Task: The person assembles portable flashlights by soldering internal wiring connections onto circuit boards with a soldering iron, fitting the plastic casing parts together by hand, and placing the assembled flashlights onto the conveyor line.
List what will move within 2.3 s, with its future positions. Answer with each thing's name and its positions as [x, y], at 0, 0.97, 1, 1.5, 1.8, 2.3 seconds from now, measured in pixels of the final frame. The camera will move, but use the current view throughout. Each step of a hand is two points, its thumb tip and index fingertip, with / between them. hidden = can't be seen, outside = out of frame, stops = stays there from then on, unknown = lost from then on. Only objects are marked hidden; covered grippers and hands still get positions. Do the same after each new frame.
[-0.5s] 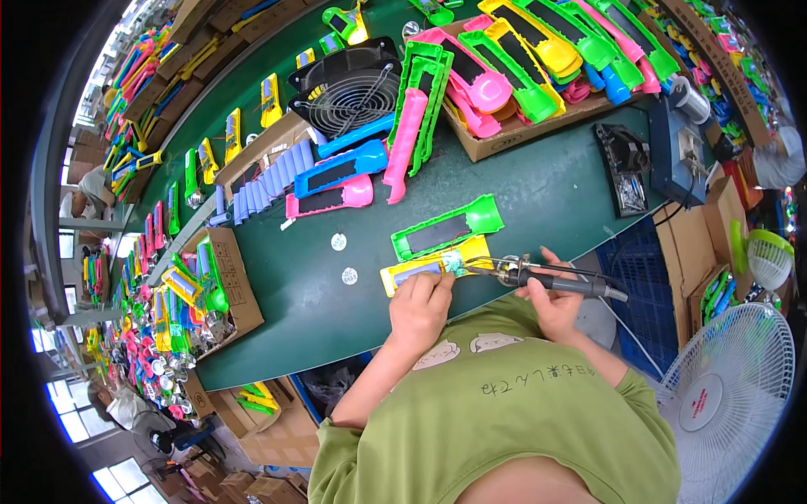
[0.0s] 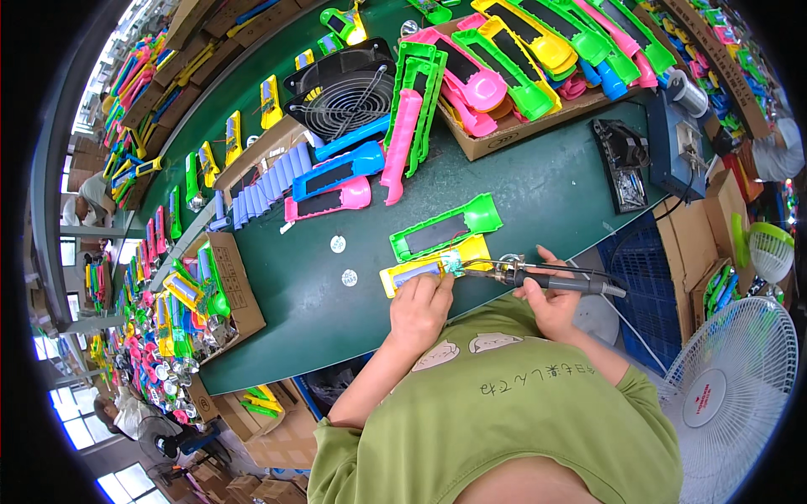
soldering iron: [555, 280] [559, 268] [560, 268] [589, 243] [595, 236] [598, 209]
green flashlight casing with solar panel: [445, 228] [445, 228] [445, 228] [444, 226] [436, 233] [407, 201]
yellow flashlight casing with battery and circuit board: [436, 266] [436, 266] [436, 266] [437, 266] [441, 264] [429, 226]
left hand: [444, 289]/[452, 275] [445, 289]/[453, 276] [445, 288]/[453, 276] [388, 240]/[389, 226] [391, 270]/[381, 255] [389, 264]/[351, 244]
right hand: [524, 283]/[529, 268] [542, 271]/[543, 256] [544, 269]/[545, 255] [577, 242]/[585, 224] [583, 234]/[589, 220] [587, 207]/[594, 196]

